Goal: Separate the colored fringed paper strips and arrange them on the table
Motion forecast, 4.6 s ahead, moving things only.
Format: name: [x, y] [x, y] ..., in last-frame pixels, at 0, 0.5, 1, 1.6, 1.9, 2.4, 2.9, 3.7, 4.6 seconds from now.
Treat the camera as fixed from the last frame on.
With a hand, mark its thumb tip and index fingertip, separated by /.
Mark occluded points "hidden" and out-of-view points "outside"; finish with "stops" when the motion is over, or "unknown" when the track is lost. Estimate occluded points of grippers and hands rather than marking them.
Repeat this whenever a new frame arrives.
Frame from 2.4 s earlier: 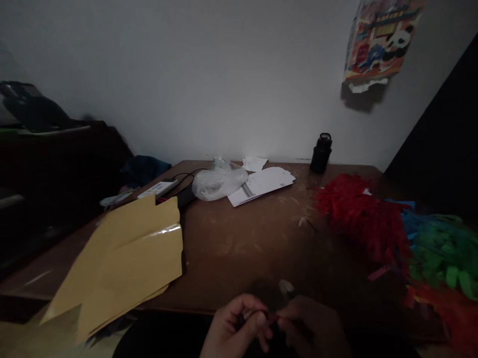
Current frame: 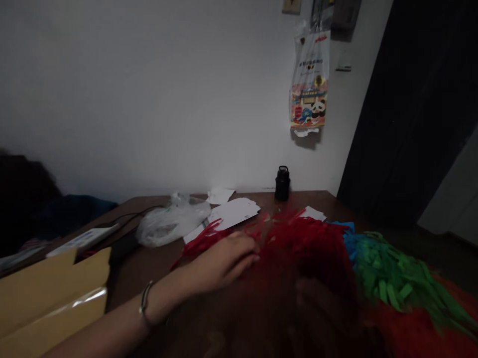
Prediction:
red fringed paper sheet: [273, 266] [218, 334] [217, 345] [222, 328] [230, 329] [233, 330] [231, 328] [232, 346] [230, 349]
left hand: [255, 256]/[256, 266] outside [211, 339]/[221, 342] outside outside [214, 333]/[213, 351] [215, 328]/[212, 340] outside outside/[228, 357]
right hand: [274, 342]/[271, 312] outside/[208, 345] [240, 336]/[237, 339] outside outside [257, 322]/[253, 325] [241, 348]/[237, 357] outside [242, 352]/outside

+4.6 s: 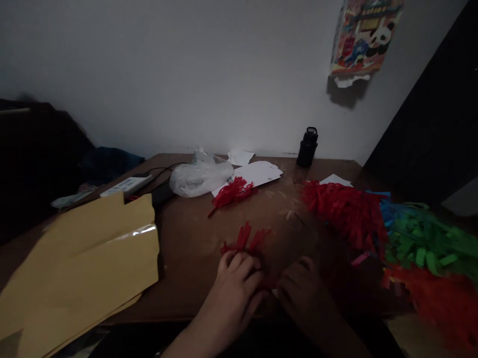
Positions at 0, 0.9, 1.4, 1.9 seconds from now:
red fringed paper sheet: [267, 278] [270, 282] [258, 264] [265, 281]
left hand: [259, 284]/[266, 283] [251, 285]/[258, 282] [261, 287]/[264, 294] [252, 285]/[256, 295]
right hand: [279, 282]/[278, 294] [298, 270]/[294, 275] [268, 285]/[271, 291] [291, 278]/[287, 290]

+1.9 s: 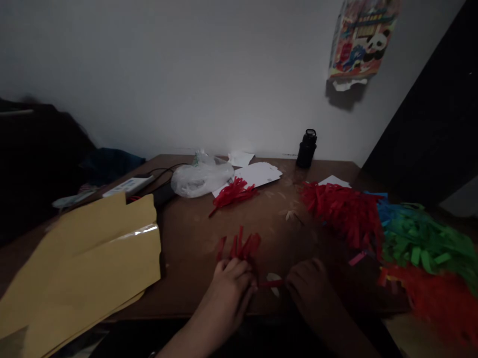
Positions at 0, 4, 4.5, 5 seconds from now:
clear plastic bag: [202, 177] [209, 189] [209, 189] [204, 192]
left hand: [252, 283]/[256, 293] [211, 210]/[211, 205] [211, 206]/[209, 203] [221, 248]/[229, 251]

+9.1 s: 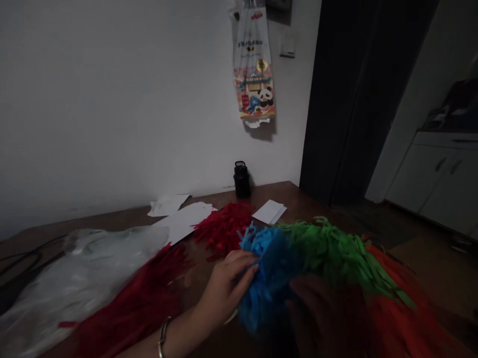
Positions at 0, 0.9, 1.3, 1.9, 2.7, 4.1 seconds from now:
stack of blue fringed paper: [269, 273] [263, 278] stops
left hand: [256, 266]/[264, 267] [254, 279]/[263, 284] [253, 278]/[260, 282] [259, 288]/[255, 299] [255, 291]/[265, 294] [262, 288]/[259, 297]

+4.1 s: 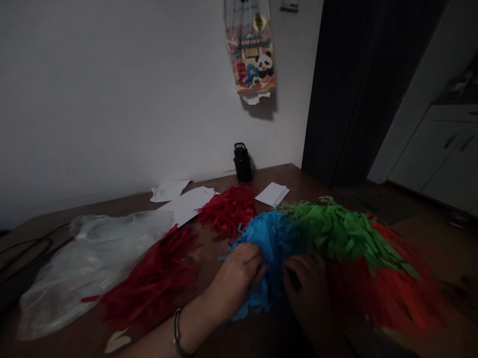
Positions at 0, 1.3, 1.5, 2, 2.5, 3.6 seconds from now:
blue fringed paper sheet: hidden hidden hidden [220, 236] [120, 270] outside
stack of blue fringed paper: [265, 257] [270, 257] [269, 257] [279, 265] [295, 236] [291, 244]
left hand: [267, 264]/[265, 271] [259, 263]/[262, 273] [255, 263]/[254, 268] [191, 227]/[184, 234] [27, 281]/[9, 293] outside/[155, 336]
right hand: [289, 267]/[283, 272] [286, 253]/[290, 247] [283, 251]/[280, 251] [309, 225]/[310, 229] [319, 201]/[324, 200] outside

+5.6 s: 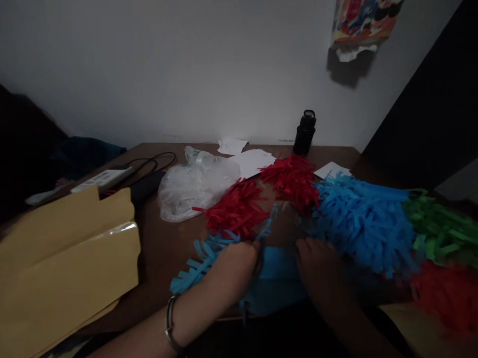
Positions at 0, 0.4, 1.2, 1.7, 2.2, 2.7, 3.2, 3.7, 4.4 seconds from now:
left hand: [257, 259]/[261, 257] [255, 258]/[259, 252] [254, 264]/[252, 270] [255, 260]/[252, 258] [269, 277]/[264, 288] [259, 267]/[255, 271] [265, 278]/[268, 277] [265, 275]/[264, 284] [271, 269]/[270, 276]
right hand: [298, 248]/[297, 252] [286, 276]/[279, 282] [295, 257]/[296, 266] [284, 265]/[280, 275] [288, 274]/[283, 285] [295, 258]/[294, 266] [280, 265]/[280, 279] [296, 270]/[290, 281] [287, 269]/[279, 275]

